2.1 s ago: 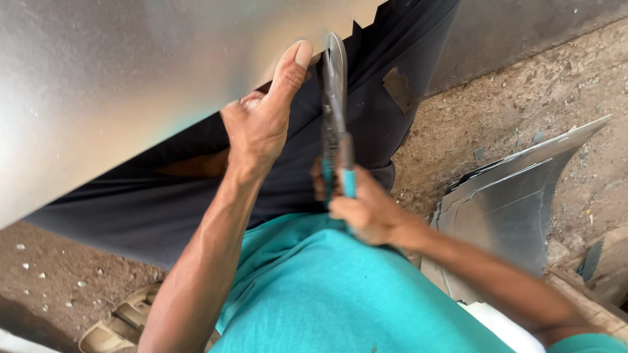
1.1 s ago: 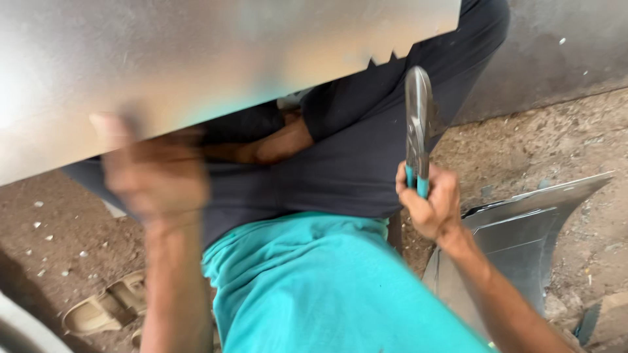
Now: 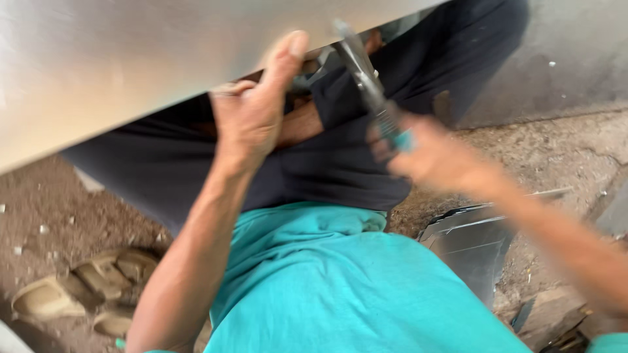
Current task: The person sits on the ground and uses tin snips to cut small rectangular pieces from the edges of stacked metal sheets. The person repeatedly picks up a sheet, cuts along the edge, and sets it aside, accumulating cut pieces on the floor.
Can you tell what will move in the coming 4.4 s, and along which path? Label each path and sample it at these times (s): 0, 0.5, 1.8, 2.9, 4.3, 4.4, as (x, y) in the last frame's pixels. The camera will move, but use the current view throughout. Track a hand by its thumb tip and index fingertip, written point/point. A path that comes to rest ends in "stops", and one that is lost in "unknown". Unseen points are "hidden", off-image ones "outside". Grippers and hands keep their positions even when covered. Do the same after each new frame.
teal-handled tin snips: (373, 93) (366, 97) (270, 147) (257, 133) (372, 219) (372, 219)
large metal sheet with notched corners: (167, 54) (179, 45) (37, 138) (100, 108) (110, 82) (145, 70)
small dark notched metal template: (443, 106) (443, 106) (443, 106) (443, 106) (462, 108) (450, 84)
left hand: (300, 47)/(297, 36) (337, 44)/(334, 28) (135, 93)/(123, 86) (237, 77)/(233, 59) (88, 205)/(92, 212) (176, 170)/(180, 171)
right hand: (381, 161)/(371, 148) (310, 163)/(310, 162) (337, 170)/(325, 160) (301, 191)/(295, 176) (451, 104)/(457, 94) (441, 103)/(444, 89)

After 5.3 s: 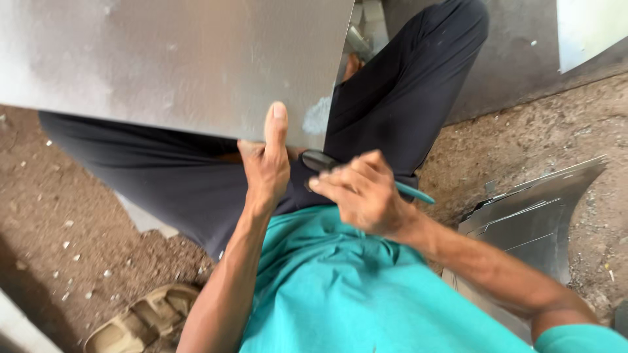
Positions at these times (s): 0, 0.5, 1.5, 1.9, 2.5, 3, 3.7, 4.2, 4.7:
teal-handled tin snips: (329, 163) (329, 163) (367, 187) (410, 162) (400, 143) (367, 166) (302, 144) (287, 140) (267, 135)
large metal sheet with notched corners: (186, 59) (190, 74) (276, 30) (297, 34) (307, 42) (217, 83) (223, 75) (222, 69) (209, 58)
left hand: (279, 109)/(289, 116) (280, 106)/(291, 115) (355, 84)/(355, 80) (395, 74)/(391, 74) (395, 79)/(391, 78) (169, 113)/(170, 116) (234, 145)/(239, 145) (239, 146)/(246, 150) (242, 152)/(248, 154)
right hand: (338, 139)/(326, 136) (342, 58)/(338, 49) (405, 218)/(405, 195) (411, 216)/(387, 197) (400, 191)/(390, 188) (403, 195)/(387, 185) (357, 176)/(326, 159) (340, 166)/(329, 159) (322, 160)/(316, 155)

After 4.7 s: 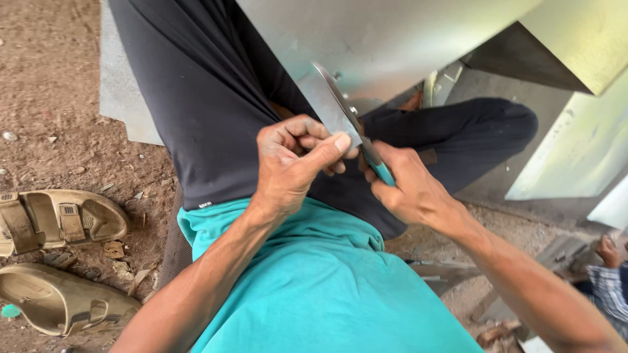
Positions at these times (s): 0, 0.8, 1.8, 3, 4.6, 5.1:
teal-handled tin snips: (357, 132) (416, 144) (357, 75) (395, 193) (377, 199) (367, 184)
large metal sheet with notched corners: (383, 34) outside outside (253, 42) (289, 18) outside
left hand: (340, 137)/(335, 139) (341, 91)/(334, 110) (206, 30)/(213, 45) (441, 149)/(436, 148) (386, 99)/(381, 87) outside
right hand: (378, 181)/(371, 172) (430, 184)/(416, 171) (403, 118)/(395, 112) (373, 229)/(367, 206) (398, 237)/(400, 229) (373, 204)/(369, 193)

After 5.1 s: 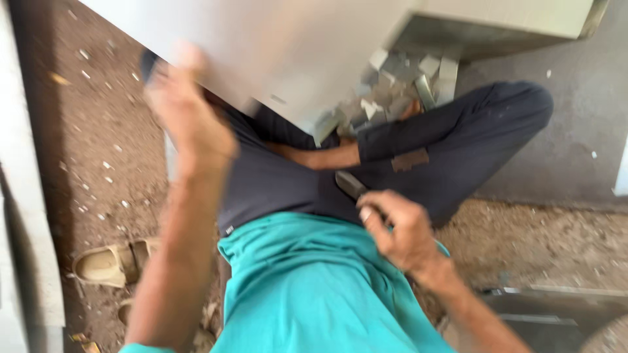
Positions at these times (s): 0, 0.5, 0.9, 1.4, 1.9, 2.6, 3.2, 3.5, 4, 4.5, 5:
teal-handled tin snips: (361, 194) (391, 217) stops
large metal sheet with notched corners: (265, 49) (462, 26) outside outside outside outside outside stops
large smudged metal sheet: (622, 172) (622, 172) (622, 172) (622, 172) (622, 172) (622, 172) (622, 172) (622, 172) outside outside outside
left hand: (187, 47)/(199, 60) outside outside (341, 36)/(331, 60) outside outside outside (347, 82)/(347, 76) (435, 109)/(431, 105) outside outside
right hand: (364, 210)/(362, 201) (347, 111)/(338, 109) (510, 171)/(501, 167) (588, 179)/(586, 169) outside outside outside (618, 156)/outside outside outside (539, 322)/(539, 315)

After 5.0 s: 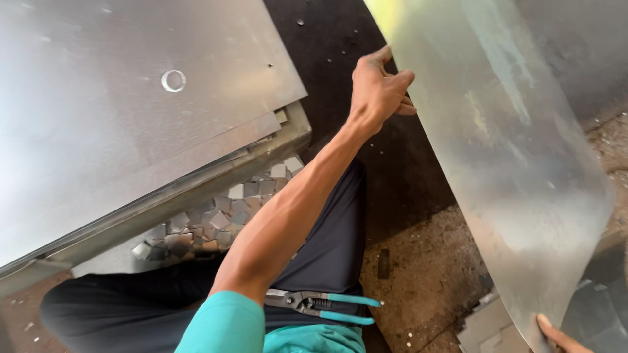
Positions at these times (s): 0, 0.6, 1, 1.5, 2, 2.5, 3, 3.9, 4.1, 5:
teal-handled tin snips: (316, 304) (316, 304) (316, 304) (316, 304) (316, 304) (316, 304) (316, 304) (316, 304) (316, 304) (302, 274)
large smudged metal sheet: (505, 147) (311, 145) (198, 177) (169, 208) (150, 222) (179, 216) (179, 216) (179, 216) (179, 216) (150, 302)
small dark notched metal template: (289, 257) (289, 257) (289, 257) (289, 257) (318, 235) (351, 210) (295, 237) (375, 203) (352, 220) (352, 220)
left hand: (408, 74)/(402, 40) (240, 213)/(219, 176) (173, 288)/(178, 290) (70, 281)/(85, 289) (248, 212)/(292, 182) (251, 227)/(289, 196) (254, 232)/(288, 195) (255, 224)/(287, 195) (292, 270)/(293, 240) (218, 321)/(231, 303)
right hand: (533, 312)/(531, 301) (467, 303)/(465, 288) (457, 272)/(458, 242) (365, 166)/(367, 159) (290, 268)/(287, 264) (346, 223)/(351, 210) (366, 235)/(354, 237) (360, 210)/(359, 204) (358, 284)/(362, 259) (332, 313)/(315, 293)

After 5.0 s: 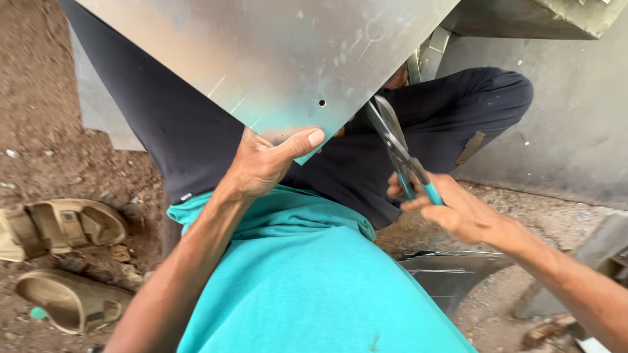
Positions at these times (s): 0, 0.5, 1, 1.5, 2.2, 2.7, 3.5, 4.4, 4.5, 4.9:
teal-handled tin snips: (402, 157) (399, 150) (422, 159) (391, 160) (414, 137) (423, 128) (434, 176) (421, 123) (422, 124) (402, 175)
large smudged metal sheet: (275, 54) (279, 61) (332, 0) (383, 27) outside outside outside outside outside outside
left hand: (319, 141)/(325, 130) (316, 142)/(320, 134) (390, 87)/(385, 85) (427, 98)/(419, 93) (419, 103)/(410, 106) (407, 114)/(402, 112) (385, 128)/(374, 103) (451, 83)/(441, 77) (460, 81)/(450, 76) (399, 67)/(395, 58)
right hand: (424, 212)/(394, 180) (429, 192)/(413, 181) (400, 215)/(380, 180) (361, 210)/(354, 175) (382, 175)/(370, 164) (392, 162)/(386, 161) (391, 209)/(385, 201) (377, 160)/(371, 148) (376, 156)/(370, 148) (394, 227)/(379, 194)

